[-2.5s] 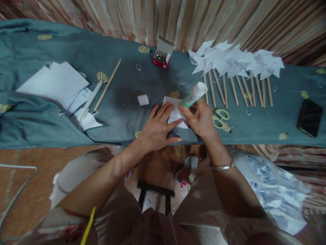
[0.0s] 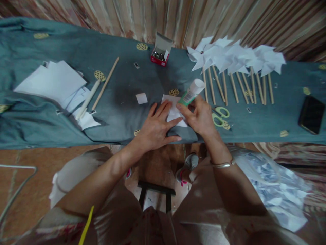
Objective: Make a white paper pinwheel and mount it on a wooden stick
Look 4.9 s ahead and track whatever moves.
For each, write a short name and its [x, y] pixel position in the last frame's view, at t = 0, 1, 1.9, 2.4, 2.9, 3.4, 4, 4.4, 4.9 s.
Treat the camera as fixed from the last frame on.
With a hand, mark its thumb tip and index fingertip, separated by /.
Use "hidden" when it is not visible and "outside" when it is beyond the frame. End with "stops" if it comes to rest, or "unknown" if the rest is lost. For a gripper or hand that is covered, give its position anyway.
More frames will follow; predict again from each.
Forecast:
green and white glue stick: [192, 93] [187, 96] [209, 94] [195, 98] [191, 100] [189, 102] [182, 104] [166, 97] [143, 91]
translucent white glue cap: [142, 98] [142, 98] [140, 99] [163, 103] [166, 105] [166, 105] [164, 109] [149, 103] [130, 98]
white pinwheel paper square: [174, 111] [174, 111] [181, 111] stops
left hand: [181, 140]/[182, 120] [180, 140]/[181, 120] [143, 104]/[141, 92] [168, 111]/[163, 100] [170, 112]/[167, 101] [171, 112]/[168, 101] [172, 114]/[170, 104] [160, 105]/[156, 97] [167, 120]/[167, 109]
right hand: [177, 105]/[182, 103] [175, 108]/[179, 105] [218, 88]/[206, 93] [201, 96]/[196, 98] [197, 98]/[195, 99] [194, 100]/[190, 101] [182, 103]/[182, 105] [189, 100]/[187, 98] [191, 118]/[183, 112]

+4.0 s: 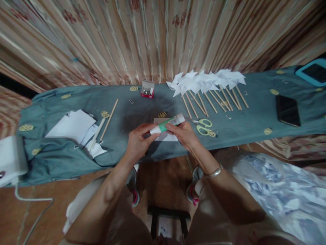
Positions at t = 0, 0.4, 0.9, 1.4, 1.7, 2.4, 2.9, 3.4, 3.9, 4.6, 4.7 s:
green and white glue stick: [169, 125] [156, 121] [139, 119] stops
translucent white glue cap: [155, 131] [144, 128] [130, 126] stops
left hand: [161, 134]/[159, 126] [151, 128]/[148, 122] [159, 138]/[158, 130] [167, 140]/[167, 139] [167, 146]/[168, 145] [170, 149]/[172, 144] stops
right hand: [165, 125]/[167, 126] [170, 122]/[171, 119] [179, 133]/[172, 130] [182, 136]/[171, 132] [179, 144]/[174, 138] [176, 142]/[175, 142] [175, 141]/[175, 143] [175, 141]/[175, 142] [175, 142]/[175, 142] [178, 142]/[168, 139] [178, 142]/[168, 139]

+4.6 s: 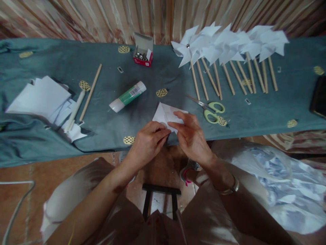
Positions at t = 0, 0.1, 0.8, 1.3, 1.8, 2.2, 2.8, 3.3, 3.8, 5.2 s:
white pinwheel paper square: [168, 120] [168, 119] [169, 120] [163, 119] [162, 123] [164, 123] [166, 124] stops
left hand: [167, 135]/[171, 134] [167, 135]/[171, 133] [165, 134]/[168, 132] [160, 130]/[162, 127] [166, 139]/[165, 135] [164, 140]/[164, 136] [164, 140]/[164, 139] [165, 142]/[169, 136] stops
right hand: [178, 130]/[165, 125] [177, 130]/[165, 126] [185, 120]/[177, 108] [183, 126]/[177, 116] [179, 130]/[173, 127] [181, 131]/[172, 127] [175, 140]/[172, 134] [171, 132]/[170, 134] [172, 132]/[170, 133] [172, 135]/[163, 134]

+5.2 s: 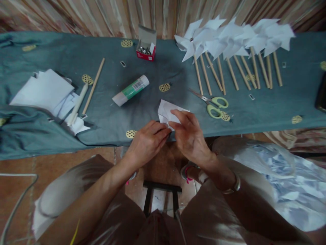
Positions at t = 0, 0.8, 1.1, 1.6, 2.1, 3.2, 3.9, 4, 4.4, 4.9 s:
white pinwheel paper square: [170, 117] [171, 116] [170, 116] [169, 116] [170, 118] [170, 124] stops
left hand: [168, 135]/[171, 131] [161, 127]/[163, 126] [162, 127]/[166, 122] [168, 135]/[171, 131] [164, 135]/[166, 134] [165, 144]/[171, 138] [164, 139]/[169, 135] stops
right hand: [175, 128]/[166, 127] [189, 123]/[178, 111] [188, 122]/[177, 111] [188, 129]/[180, 119] [191, 135]/[185, 123] [175, 131]/[174, 133] [173, 128]/[172, 130] stops

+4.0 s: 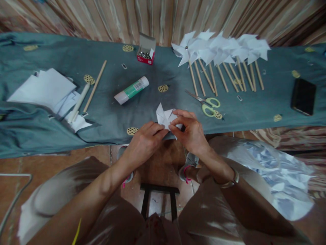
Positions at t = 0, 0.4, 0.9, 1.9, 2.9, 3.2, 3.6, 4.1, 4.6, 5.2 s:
left hand: [163, 136]/[167, 133] [163, 135]/[168, 132] [163, 134]/[169, 132] [164, 134]/[169, 132] [164, 134]/[167, 132] [161, 127]/[164, 126] [170, 132]/[169, 126] [171, 135]/[173, 133] [173, 135]/[172, 133] [172, 132]/[172, 133]
right hand: [171, 126]/[171, 128] [171, 127]/[171, 127] [172, 127]/[171, 127] [173, 130]/[164, 123] [182, 125]/[172, 113] [185, 118]/[180, 110] [186, 124]/[185, 114] [184, 127]/[172, 117] [174, 125]/[166, 122] [191, 125]/[176, 113]

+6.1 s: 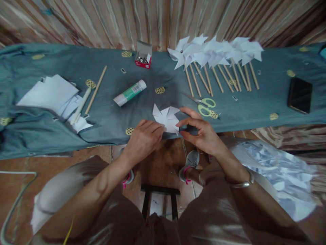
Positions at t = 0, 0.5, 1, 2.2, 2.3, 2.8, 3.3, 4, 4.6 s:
right hand: [181, 131]/[177, 128] [173, 125]/[171, 125] [170, 122]/[169, 123] [177, 122]/[170, 121] stops

